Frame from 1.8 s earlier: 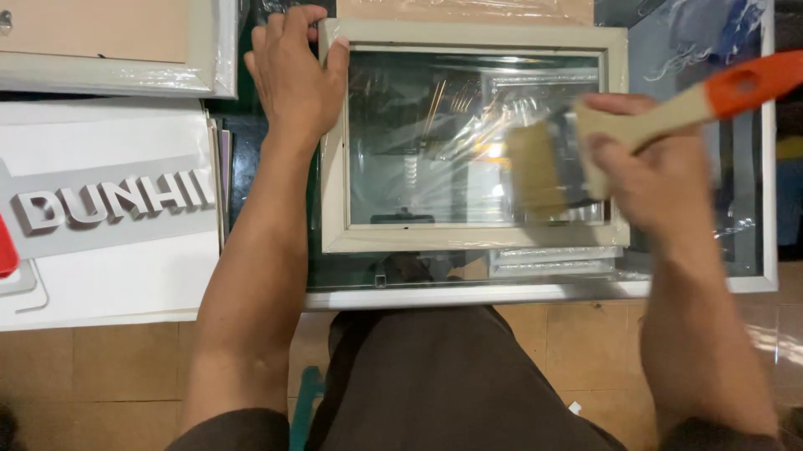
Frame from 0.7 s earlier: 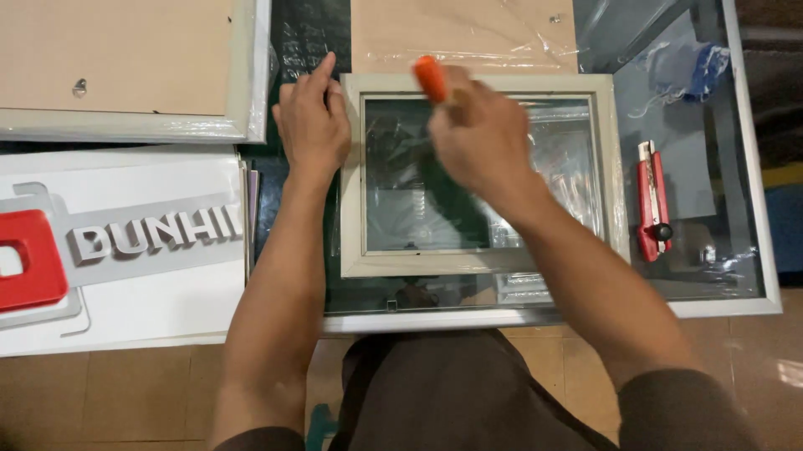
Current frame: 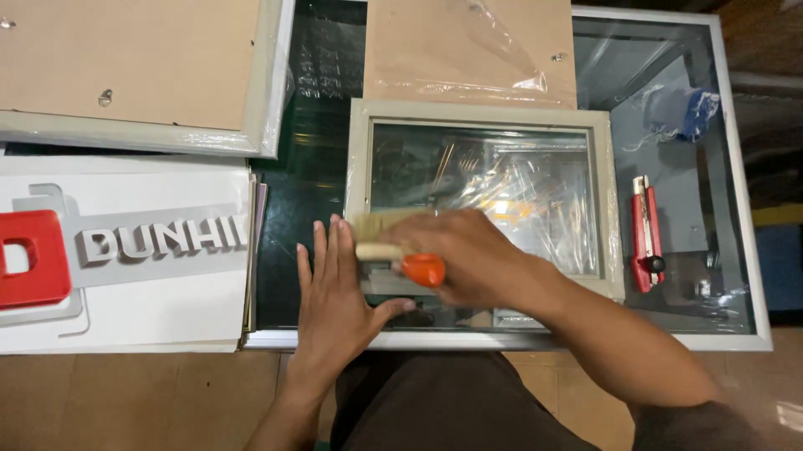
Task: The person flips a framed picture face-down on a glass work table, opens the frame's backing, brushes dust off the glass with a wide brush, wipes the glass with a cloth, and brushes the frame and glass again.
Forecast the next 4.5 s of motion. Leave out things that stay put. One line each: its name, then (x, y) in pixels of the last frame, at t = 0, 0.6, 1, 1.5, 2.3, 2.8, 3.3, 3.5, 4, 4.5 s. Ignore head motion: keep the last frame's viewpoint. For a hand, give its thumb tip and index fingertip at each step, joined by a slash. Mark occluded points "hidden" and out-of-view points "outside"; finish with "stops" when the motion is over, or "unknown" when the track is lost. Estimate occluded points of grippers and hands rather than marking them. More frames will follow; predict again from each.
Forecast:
wide brush with orange-tipped wooden handle: (386, 248) (441, 245) (562, 146) (607, 141) (555, 177) (551, 154) (538, 173) (488, 190) (525, 157) (552, 152)
right hand: (395, 267)/(387, 253) (453, 266)/(434, 238) (549, 171)/(536, 142) (585, 163)/(572, 133) (560, 191)/(535, 168) (530, 173)/(531, 139) (521, 186)/(517, 157) (471, 201)/(454, 172) (501, 154)/(493, 136) (535, 165)/(533, 132)

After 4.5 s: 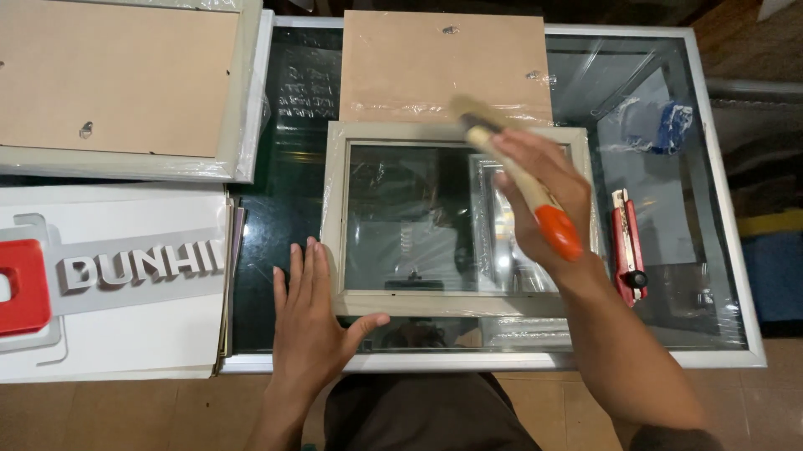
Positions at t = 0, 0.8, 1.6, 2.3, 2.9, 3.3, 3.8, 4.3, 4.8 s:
wide brush with orange-tipped wooden handle: (512, 169) (494, 187) (429, 296) (475, 267) (527, 273) (467, 277) (504, 237) (613, 150) (382, 160)
left hand: (388, 318)/(318, 244) (389, 317)/(317, 244) (386, 317)/(315, 244) (387, 316)/(317, 243) (388, 318)/(318, 244) (387, 318)/(318, 245) (387, 318)/(316, 245) (387, 319)/(315, 245) (317, 156)/(319, 137)
right hand: (497, 183)/(493, 150) (512, 229)/(468, 185) (433, 300)/(433, 292) (472, 278)/(470, 279) (527, 261)/(524, 287) (437, 309)/(451, 299) (470, 241)/(482, 263) (578, 126)/(585, 166) (358, 150)/(364, 140)

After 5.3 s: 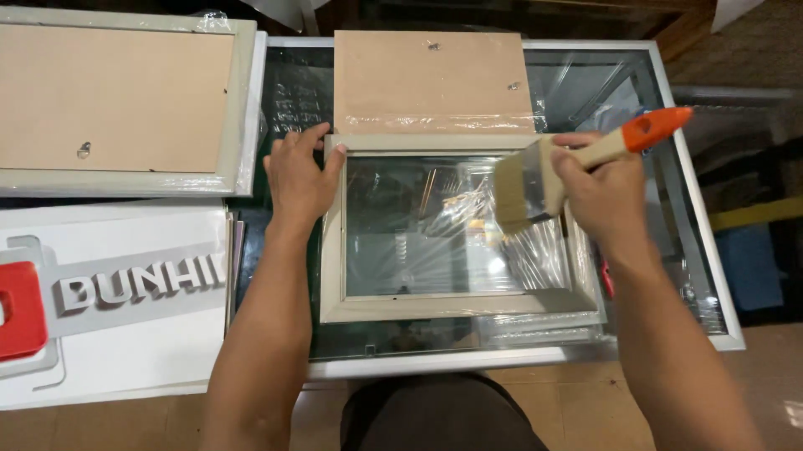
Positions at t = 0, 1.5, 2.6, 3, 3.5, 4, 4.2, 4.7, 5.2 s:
wide brush with orange-tipped wooden handle: (580, 160) (444, 155) (468, 224) (568, 195) (373, 242) (446, 183) (453, 291) (489, 249) (568, 206)
left hand: (340, 150)/(328, 128) (341, 141)/(327, 130) (341, 134)/(327, 125) (326, 128)/(329, 122) (329, 133)/(329, 123) (344, 138)/(329, 121) stops
right hand: (550, 154)/(550, 137) (420, 154)/(423, 122) (443, 228)/(435, 188) (526, 202)/(529, 189) (375, 254)/(365, 241) (436, 204)/(431, 183) (446, 302)/(425, 275) (476, 260)/(461, 236) (555, 220)/(543, 201)

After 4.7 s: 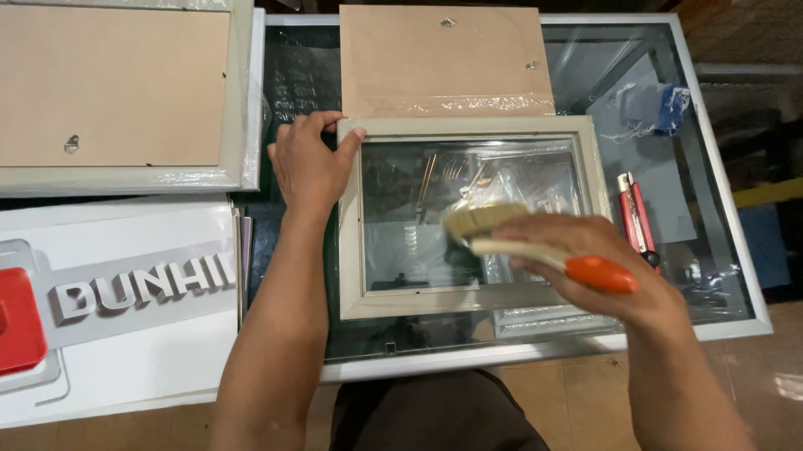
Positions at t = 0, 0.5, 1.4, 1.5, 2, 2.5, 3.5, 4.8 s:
wide brush with orange-tipped wooden handle: (527, 249) (601, 200) (593, 119) (653, 119) (425, 159) (648, 170) (657, 180) (480, 147)
left hand: (359, 128)/(340, 118) (359, 129)/(341, 121) (351, 129)/(343, 119) (352, 129)/(343, 119) (352, 129)/(342, 116) (355, 126)/(340, 115) (361, 129)/(340, 114) (343, 122)/(341, 113)
right hand: (514, 262)/(495, 236) (588, 215)/(574, 195) (568, 126)/(555, 100) (626, 127)/(610, 104) (408, 168)/(403, 145) (634, 186)/(620, 152) (624, 189)/(622, 160) (468, 172)/(454, 147)

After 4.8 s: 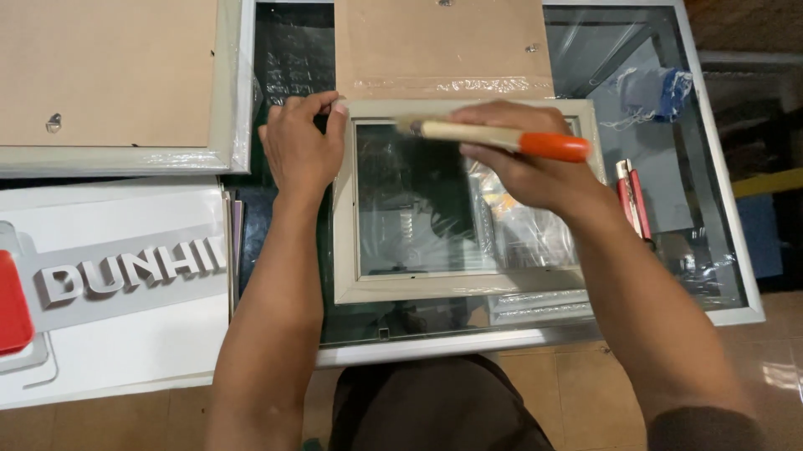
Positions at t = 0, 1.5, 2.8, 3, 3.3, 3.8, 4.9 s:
wide brush with orange-tipped wooden handle: (477, 133) (490, 147) (556, 175) (512, 180) (342, 186) (555, 220) (416, 220)
left hand: (339, 107)/(337, 97) (505, 141)/(496, 134) (564, 176)/(561, 176) (518, 186)/(519, 179) (364, 196)/(372, 205) (563, 224)/(562, 224) (390, 239)/(435, 226)
right hand: (465, 159)/(451, 133) (635, 102)/(618, 82) (608, 104)/(583, 88) (603, 104)/(584, 86) (600, 104)/(583, 86) (605, 105)/(584, 86) (584, 114)/(578, 90)

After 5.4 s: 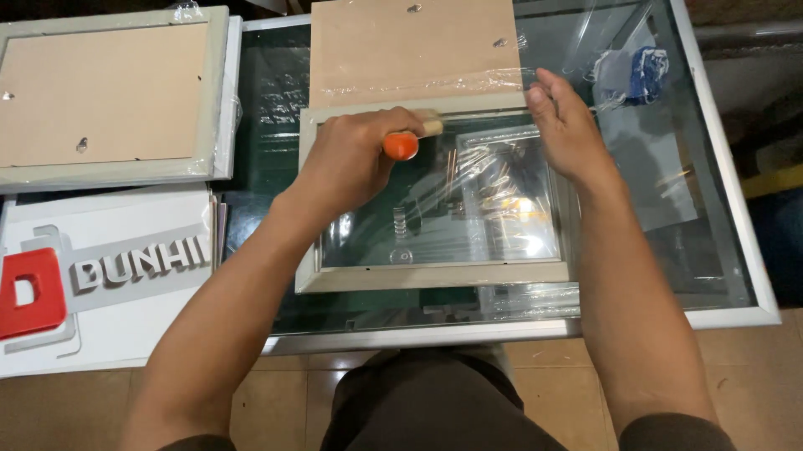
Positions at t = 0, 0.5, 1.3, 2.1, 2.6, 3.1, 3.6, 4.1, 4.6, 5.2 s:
wide brush with orange-tipped wooden handle: (412, 132) (467, 165) (551, 134) (477, 117) (235, 108) (495, 150) (256, 156) (503, 210) (234, 198) (340, 117)
left hand: (387, 147)/(421, 135) (458, 183)/(484, 170) (526, 145)/(548, 145) (490, 106)/(480, 102) (244, 113)/(252, 115) (506, 147)/(503, 145) (277, 167)/(285, 167) (518, 210)/(517, 207) (257, 201)/(237, 179) (289, 112)/(301, 96)
right hand: (534, 90)/(539, 71) (544, 86)/(541, 71) (588, 69)/(558, 60) (574, 73)/(558, 60) (563, 75)/(555, 58) (566, 79)/(557, 61) (555, 82)/(553, 62) (555, 84)/(556, 62) (517, 109)/(539, 66) (337, 133)/(325, 110)

